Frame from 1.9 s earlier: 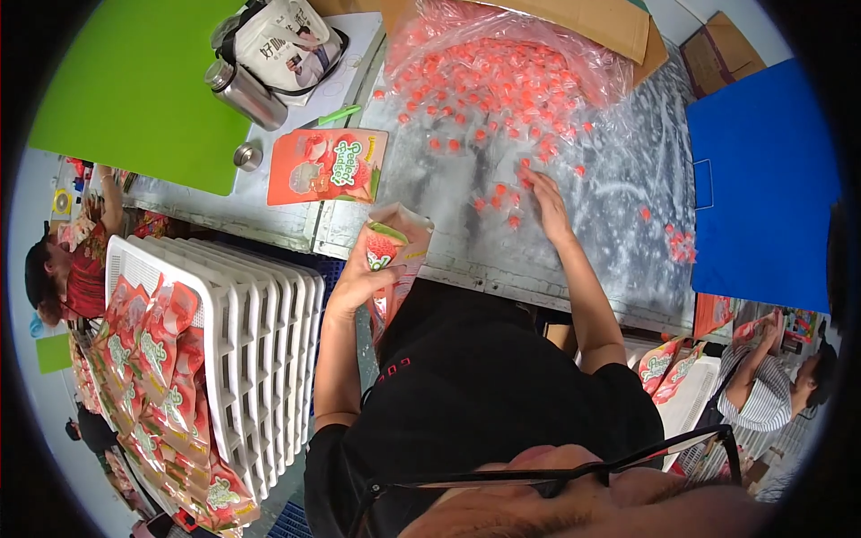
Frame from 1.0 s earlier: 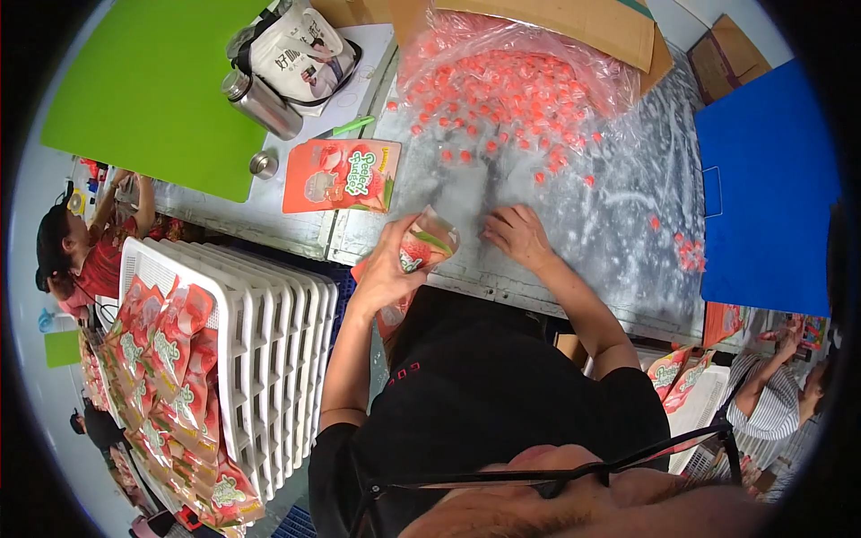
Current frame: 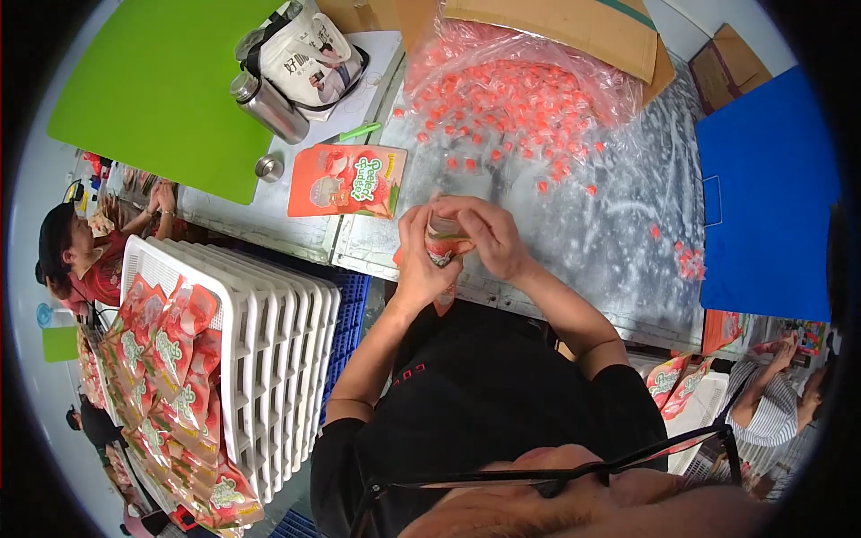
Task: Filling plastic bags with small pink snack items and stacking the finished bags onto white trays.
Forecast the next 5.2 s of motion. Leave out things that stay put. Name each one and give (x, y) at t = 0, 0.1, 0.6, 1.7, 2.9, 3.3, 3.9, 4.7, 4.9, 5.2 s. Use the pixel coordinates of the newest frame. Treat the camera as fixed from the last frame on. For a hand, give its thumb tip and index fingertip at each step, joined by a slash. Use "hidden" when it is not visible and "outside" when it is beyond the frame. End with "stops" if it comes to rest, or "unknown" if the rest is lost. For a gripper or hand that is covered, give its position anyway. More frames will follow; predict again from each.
red printed snack pouch: (445, 249) (445, 247) (420, 239) (396, 253) (444, 240) (415, 228) (412, 244) (419, 246) (428, 245) (461, 238)
handful of pink wrapped candies: hidden hidden hidden hidden hidden hidden (509, 211) (505, 220) (508, 226) (529, 208)
left hand: (453, 258)/(432, 204) (454, 260)/(437, 205) (430, 254)/(398, 202) (410, 264)/(373, 223) (450, 263)/(438, 202) (440, 253)/(412, 212) (431, 262)/(400, 215) (432, 264)/(406, 214) (439, 263)/(413, 207) (461, 264)/(445, 201)
right hand: (466, 206)/(449, 211) (454, 208)/(443, 203) (447, 154)/(453, 130) (469, 228)/(472, 190) (458, 203)/(448, 194) (517, 173)/(522, 154) (536, 204)/(533, 185) (487, 234)/(493, 197) (496, 233)/(500, 215) (522, 191)/(522, 189)

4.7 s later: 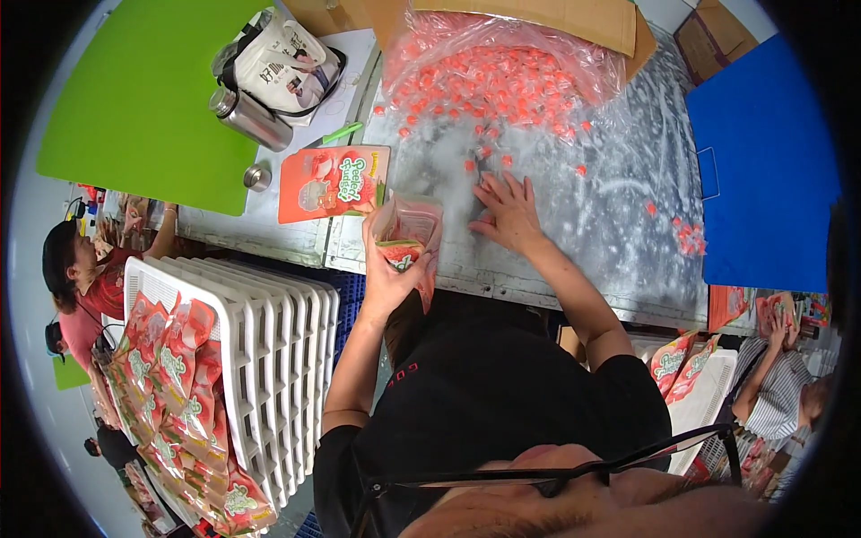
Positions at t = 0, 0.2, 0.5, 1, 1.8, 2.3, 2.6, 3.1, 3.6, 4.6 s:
red printed snack pouch: (408, 242) (417, 240) (449, 230) (462, 218) (453, 227) (449, 226) (451, 237) (452, 241) (449, 243) (448, 234)
handful of pink wrapped candies: (495, 208) (499, 214) (516, 195) (470, 186) hidden hidden hidden hidden hidden hidden
left hand: (422, 259)/(392, 212) (429, 258)/(398, 204) (451, 257)/(428, 195) (472, 242)/(441, 182) (457, 259)/(450, 198) (435, 224)/(440, 213) (427, 217)/(439, 213) (426, 216)/(435, 212) (434, 215)/(438, 211) (482, 260)/(455, 216)
right hand: (478, 224)/(481, 186) (488, 222)/(490, 203) (506, 178)/(507, 176) (477, 168)/(470, 158) (491, 247)/(474, 234) (475, 215)/(474, 195) (475, 200)/(474, 197) (464, 208)/(461, 203) (455, 206)/(452, 198) (463, 197)/(459, 194)

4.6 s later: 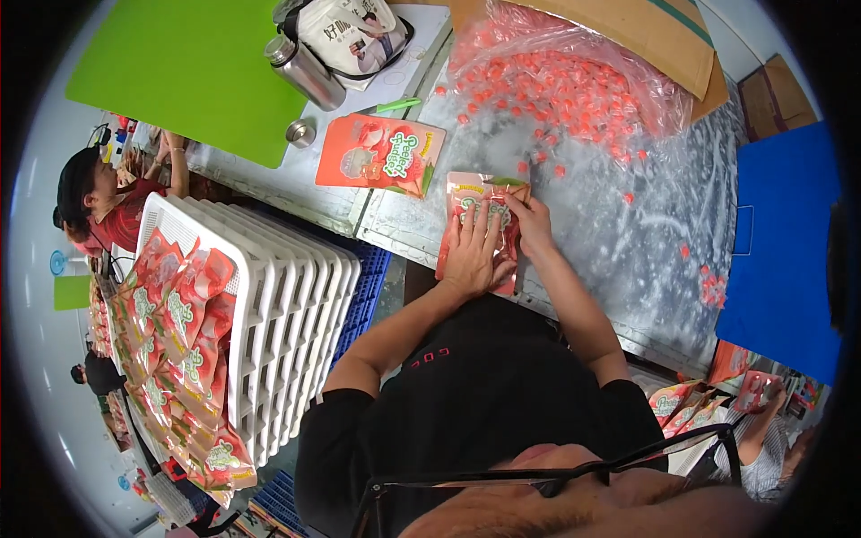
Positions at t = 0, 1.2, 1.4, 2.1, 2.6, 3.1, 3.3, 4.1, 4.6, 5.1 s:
red printed snack pouch: (483, 229) (145, 315) (151, 275) hidden hidden hidden hidden hidden hidden hidden
red printed snack pouch: (381, 155) (381, 155) (381, 155) (381, 155) (374, 149) (402, 147) (433, 154) (442, 162) stops
small steel cup: (301, 132) (301, 132) (301, 132) (301, 132) (301, 132) (301, 132) (301, 132) (303, 132) (303, 114) (289, 170)
left hand: (513, 262)/(496, 213) (117, 276)/(116, 286) (144, 197)/(124, 201) (435, 174)/(420, 158) (426, 161)/(410, 164) (411, 164)/(398, 176) (428, 153)/(416, 155) (322, 128)/(294, 133) (344, 119)/(306, 105) (405, 229)/(347, 117)
right hand: (506, 195)/(502, 191) (508, 175)/(495, 175) (525, 178)/(517, 176) (533, 173)/(550, 146) (509, 175)/(512, 154) (427, 185)/(413, 167) (469, 184)/(469, 168) (493, 197)/(491, 183) (492, 195)/(489, 182) (488, 192)/(487, 183)

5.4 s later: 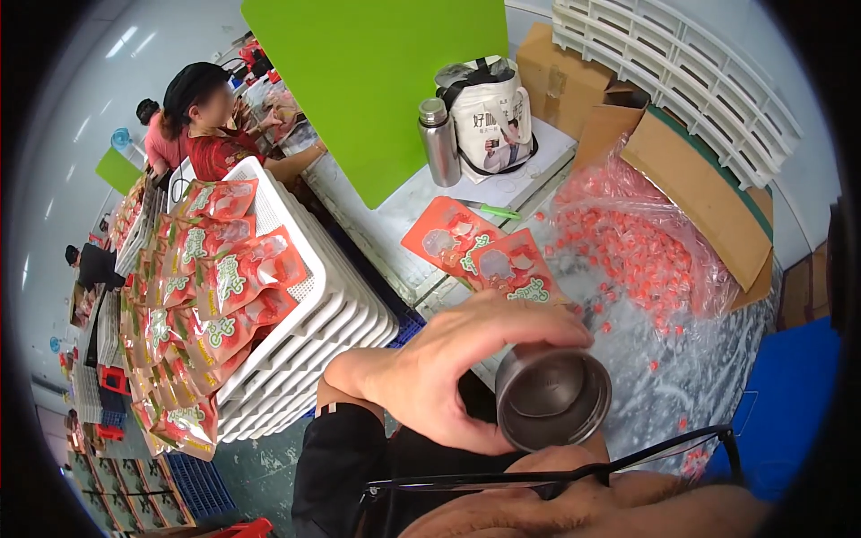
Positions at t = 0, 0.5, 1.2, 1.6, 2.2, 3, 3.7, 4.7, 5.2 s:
red printed snack pouch: (518, 274) (518, 276) (527, 253) (515, 282) (534, 273) (545, 278) (528, 276) (547, 271) (545, 273)
stack of empty red pouches: (453, 238) (453, 238) (453, 238) (453, 238) (453, 238) (446, 276) (397, 391) (455, 217) (455, 217)
small steel cup: (553, 397) (569, 413) (534, 302) (409, 183) (402, 199) (394, 202) stops
left hand: (535, 439)/(568, 325) (549, 455)/(583, 380) (515, 354)/(529, 257) (425, 193)/(398, 172) (425, 215)/(394, 198) (417, 283)/(414, 265) (393, 410)/(388, 391) (502, 315)/(501, 274) (421, 364)/(427, 377)
right hand: (541, 320)/(542, 313) (540, 320)/(541, 313) (539, 320)/(541, 313) (539, 325)/(540, 316) (549, 318)/(555, 307) (551, 312)/(557, 301) (545, 309)/(551, 300) (558, 310)/(569, 302) (560, 313)/(569, 304)

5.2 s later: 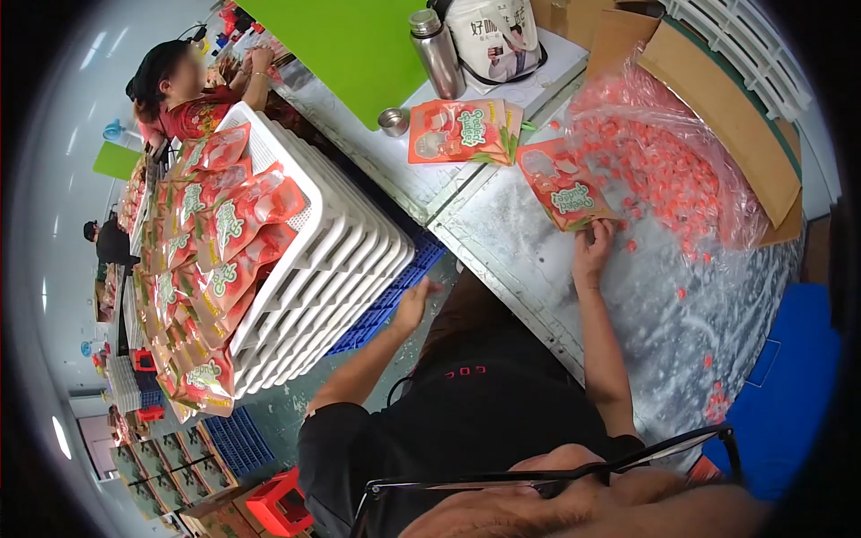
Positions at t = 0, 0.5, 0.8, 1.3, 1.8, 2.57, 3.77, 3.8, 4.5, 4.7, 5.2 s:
red printed snack pouch: (564, 184) (573, 208) (613, 212) (598, 233) (529, 270) (489, 308) (489, 311) (490, 310) (512, 293) stops
left hand: (440, 287)/(448, 300) (491, 293)/(496, 268) (565, 294)/(580, 266) (450, 245)/(428, 216) (458, 320)/(455, 305) (486, 348)/(474, 336) (477, 346)/(516, 288) (477, 347)/(516, 284) (490, 329)/(524, 265) stops
right hand: (583, 229)/(592, 220) (595, 248)/(600, 238) (631, 260)/(636, 249) (617, 275)/(622, 265) (556, 294)/(559, 276) (532, 268)/(527, 259) (489, 336)/(490, 327) (489, 338)/(490, 328) (570, 256)/(575, 239) (596, 213)/(617, 189) (650, 263)/(644, 246)

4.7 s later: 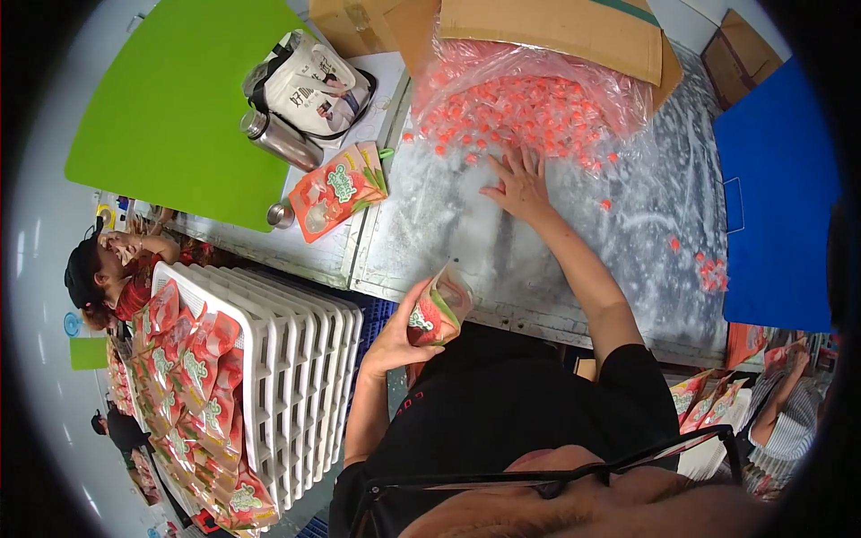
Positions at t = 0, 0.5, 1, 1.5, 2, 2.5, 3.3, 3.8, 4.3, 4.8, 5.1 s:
red printed snack pouch: (439, 308) (443, 308) (446, 309) (452, 286) (464, 276) (466, 269) (456, 265) (440, 272) (429, 276) (442, 274) (455, 266)
handful of pink wrapped candies: hidden (523, 229) (518, 240) (523, 243) (495, 243) (484, 231) hidden hidden hidden hidden hidden
handful of pink wrapped candies: hidden hidden hidden hidden hidden hidden hidden (512, 207) (517, 234) (508, 254) (528, 224)
left hand: (438, 351)/(429, 279) (441, 350)/(435, 277) (444, 351)/(436, 278) (453, 326)/(436, 254) (474, 313)/(454, 243) (479, 304)/(446, 237) (471, 298)/(429, 236) (457, 310)/(408, 243) (451, 313)/(401, 249) (455, 309)/(412, 244) (469, 301)/(434, 236)
right hand: (484, 188)/(490, 156) (558, 199)/(546, 188) (518, 241)/(519, 206) (514, 243)/(515, 229) (502, 229)/(495, 220) (494, 223)/(491, 215) (483, 183)/(489, 158) (511, 206)/(512, 184) (533, 229)/(535, 199) (498, 263)/(499, 244) (526, 202)/(516, 206)

